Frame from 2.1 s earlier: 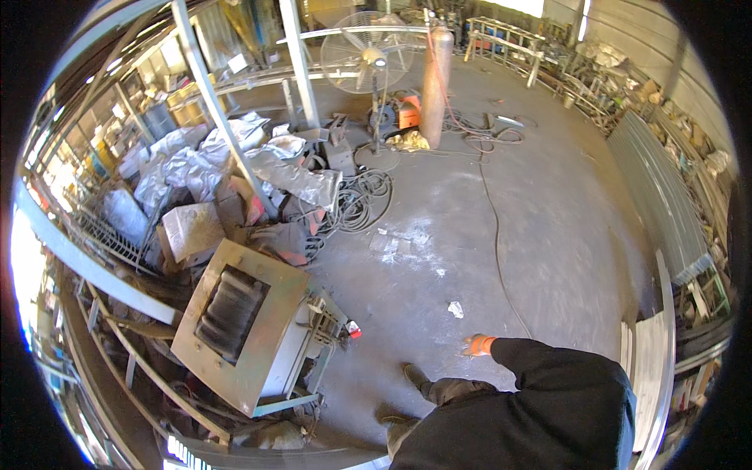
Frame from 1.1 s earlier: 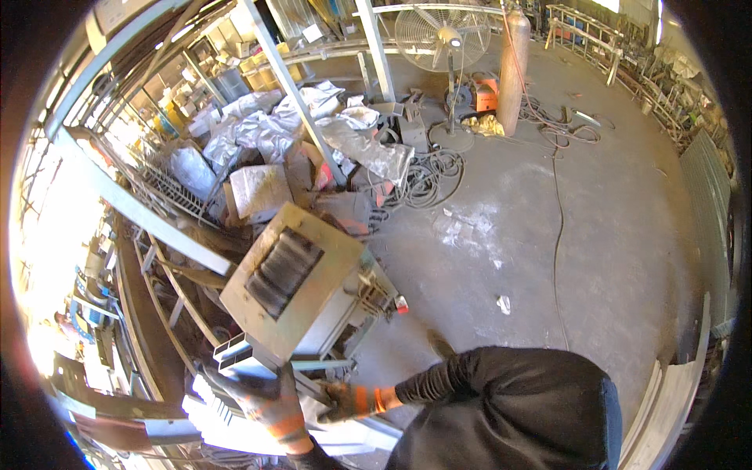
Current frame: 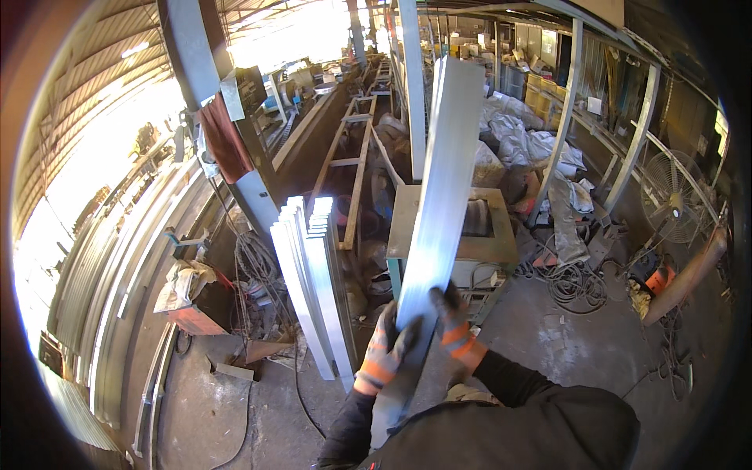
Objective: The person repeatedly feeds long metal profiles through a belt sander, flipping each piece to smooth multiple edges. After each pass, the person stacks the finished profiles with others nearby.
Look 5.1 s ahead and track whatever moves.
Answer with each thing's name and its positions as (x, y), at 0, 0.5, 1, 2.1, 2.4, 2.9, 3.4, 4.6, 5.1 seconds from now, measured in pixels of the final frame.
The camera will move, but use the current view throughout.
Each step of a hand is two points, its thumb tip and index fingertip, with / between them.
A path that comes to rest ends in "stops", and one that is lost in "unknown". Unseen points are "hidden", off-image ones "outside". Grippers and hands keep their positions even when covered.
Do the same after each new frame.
pair of long rectangular metal tubes: (423, 288) (474, 298) (464, 244) (452, 345) (456, 285) (465, 227) (464, 306) (465, 232) (457, 322)
left hand: (405, 335)/(393, 308) (402, 399)/(393, 405) (452, 305)/(466, 313) (421, 450)/(431, 457) (443, 392)/(433, 393) (474, 299)/(462, 295) (459, 415)/(441, 413) (470, 300)/(458, 295) (454, 438)/(438, 437)
right hand: (430, 294)/(435, 279) (496, 249)/(499, 251) (457, 198)/(458, 190) (449, 311)/(459, 292) (451, 260)/(460, 246) (454, 198)/(457, 189) (451, 281)/(458, 265) (459, 202)/(463, 188) (448, 307)/(455, 283)

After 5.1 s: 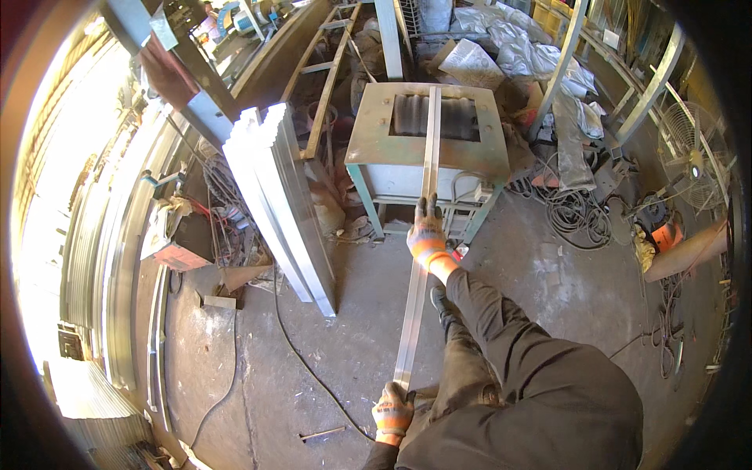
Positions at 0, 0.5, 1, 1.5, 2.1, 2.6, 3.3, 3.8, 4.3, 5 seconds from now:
pair of long rectangular metal tubes: (423, 247) (426, 230) (448, 128) (439, 200) (403, 322) (396, 352) (388, 332) (437, 180) (447, 138) (427, 273)
left hand: (414, 393)/(395, 390) (394, 382)/(393, 380) (444, 199)/(442, 192) (423, 327)/(416, 329) (372, 447)/(356, 447) (341, 451)/(352, 447) (376, 460)/(363, 444) (429, 297)/(416, 287) (444, 209)/(437, 215) (408, 406)/(386, 398)
right hand: (414, 227)/(423, 196) (434, 215)/(441, 193) (433, 98)/(440, 87) (423, 184)/(435, 161) (388, 316)/(411, 300) (418, 334)/(403, 332) (395, 321)/(405, 299) (422, 155)/(437, 136) (433, 111)/(439, 98) (408, 269)/(439, 236)

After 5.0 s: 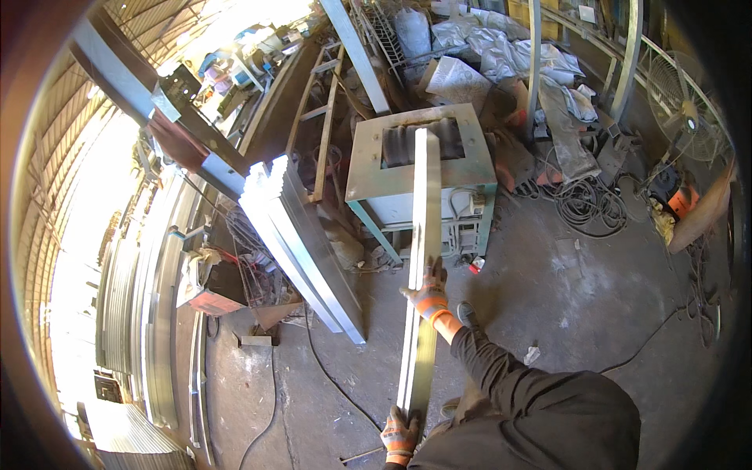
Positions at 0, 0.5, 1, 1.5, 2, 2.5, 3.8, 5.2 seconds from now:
pair of long rectangular metal tubes: (423, 288) (425, 203) (428, 147) (428, 231) (411, 309) (318, 349) (426, 164) (425, 182)
left hand: (419, 413)/(399, 406) (430, 319)/(416, 320) (438, 204)/(427, 211) (429, 344)/(417, 345) (398, 423)/(382, 415) (323, 433)/(271, 411) (416, 219)/(437, 233) (428, 252)/(421, 257)
right hand: (406, 287)/(429, 253) (423, 200)/(427, 178) (412, 127)/(418, 117) (410, 229)/(420, 209) (403, 288)/(416, 280) (342, 337)/(332, 326) (408, 122)/(415, 109) (407, 155)/(416, 140)

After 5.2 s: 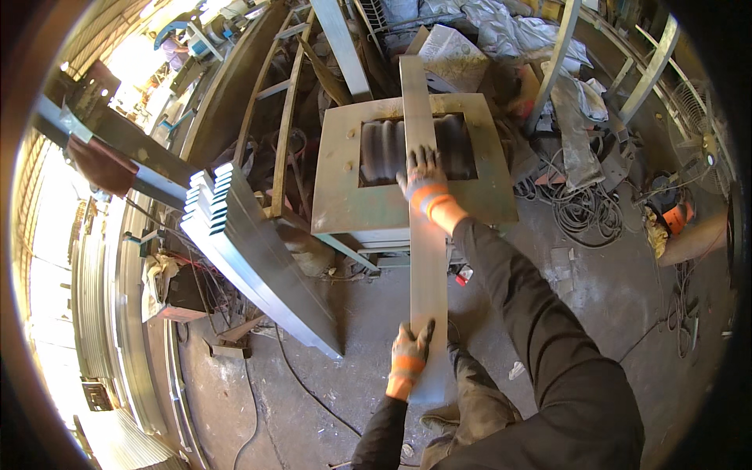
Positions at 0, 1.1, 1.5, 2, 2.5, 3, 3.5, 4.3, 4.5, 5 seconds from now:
pair of long rectangular metal tubes: (427, 223) (418, 341) (428, 252) (434, 197) (430, 338) (424, 264) (435, 208) (410, 414) (405, 427) (400, 428)
left hand: (430, 329)/(418, 328) (420, 450)/(400, 452) (411, 366)/(428, 366) (420, 287)/(441, 293) (417, 436)/(430, 437) (426, 383)/(419, 375) (445, 314)/(437, 311) outside outside outside
right hand: (400, 176)/(413, 151) (397, 346)/(421, 304) (409, 223)/(426, 184) (415, 147)/(418, 121) (414, 328)/(426, 291) (408, 230)/(418, 203) (410, 172)/(416, 150) (390, 419)/(426, 383) (391, 428)/(422, 395) (420, 415)/(410, 404)

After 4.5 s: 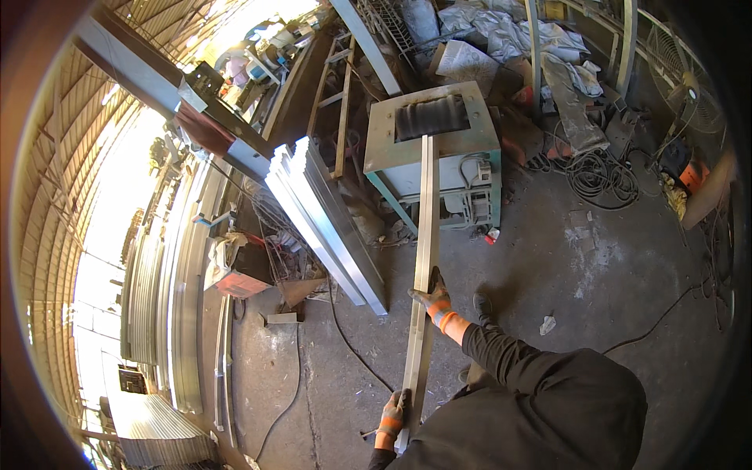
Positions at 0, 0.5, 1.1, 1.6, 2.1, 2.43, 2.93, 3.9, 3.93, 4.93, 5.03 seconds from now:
pair of long rectangular metal tubes: (423, 294) (420, 298) (420, 305) (420, 292) (425, 296) (434, 300) (431, 284) (432, 129) (432, 130) (425, 232) (431, 214)
left hand: (407, 392)/(407, 391) (388, 398)/(399, 395) (390, 410)/(403, 360) (484, 380)/(482, 328) (503, 359)/(498, 309) (508, 375)/(492, 318) (396, 393)/(358, 359) (433, 187)/(433, 201) (432, 189)/(433, 202) (409, 350)/(421, 351) (423, 335)/(431, 336)
right hand: (411, 291)/(436, 265) (434, 278)/(428, 275) (422, 284)/(419, 280) (422, 283)/(422, 277) (425, 289)/(430, 283) (431, 286)/(434, 283) (431, 272)/(435, 263) (417, 109)/(424, 99) (418, 111)/(424, 101) (424, 211)/(434, 189) (432, 196)/(436, 178)

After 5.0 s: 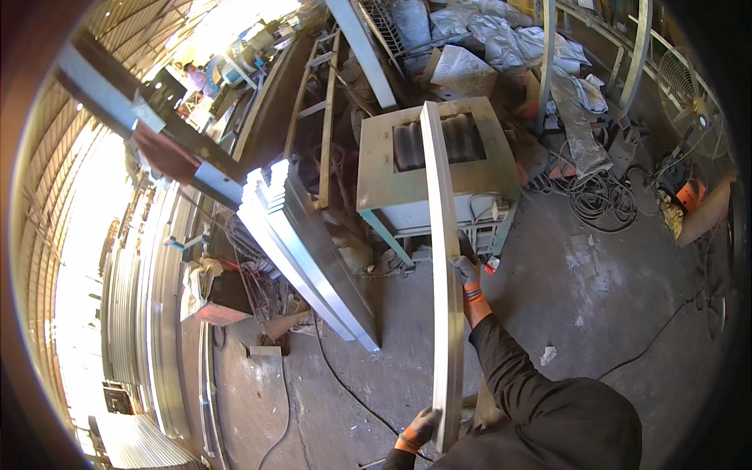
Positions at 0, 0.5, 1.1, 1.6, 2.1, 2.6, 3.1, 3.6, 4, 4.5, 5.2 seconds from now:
pair of long rectangular metal tubes: (448, 276) (447, 164) (449, 256) (438, 353) (307, 326) (264, 316) (282, 277) (280, 263) stops
pair of long rectangular metal tubes: (327, 288) (327, 288) (327, 288) (327, 288) (327, 288) (327, 288) (327, 288) (327, 288) (325, 276) (349, 299) (462, 155)
left hand: (439, 409)/(445, 406) (460, 226)/(451, 237) (447, 372)/(437, 372) (419, 469)/(405, 465) (328, 313)/(264, 309) (266, 300)/(239, 297) (289, 271)/(271, 267) (288, 260)/(264, 263) (302, 251)/(276, 244) (333, 275)/(335, 261) (415, 273)/(398, 210)
right hand: (451, 256)/(454, 230) (425, 134)/(431, 123) (429, 240)/(437, 216) (442, 306)/(440, 303) (344, 379)/(348, 362) (365, 309)/(360, 297) (406, 290)/(419, 283) (291, 225)/(286, 206) (287, 226)/(288, 210) (335, 266)/(335, 239) (480, 164)/(487, 153)

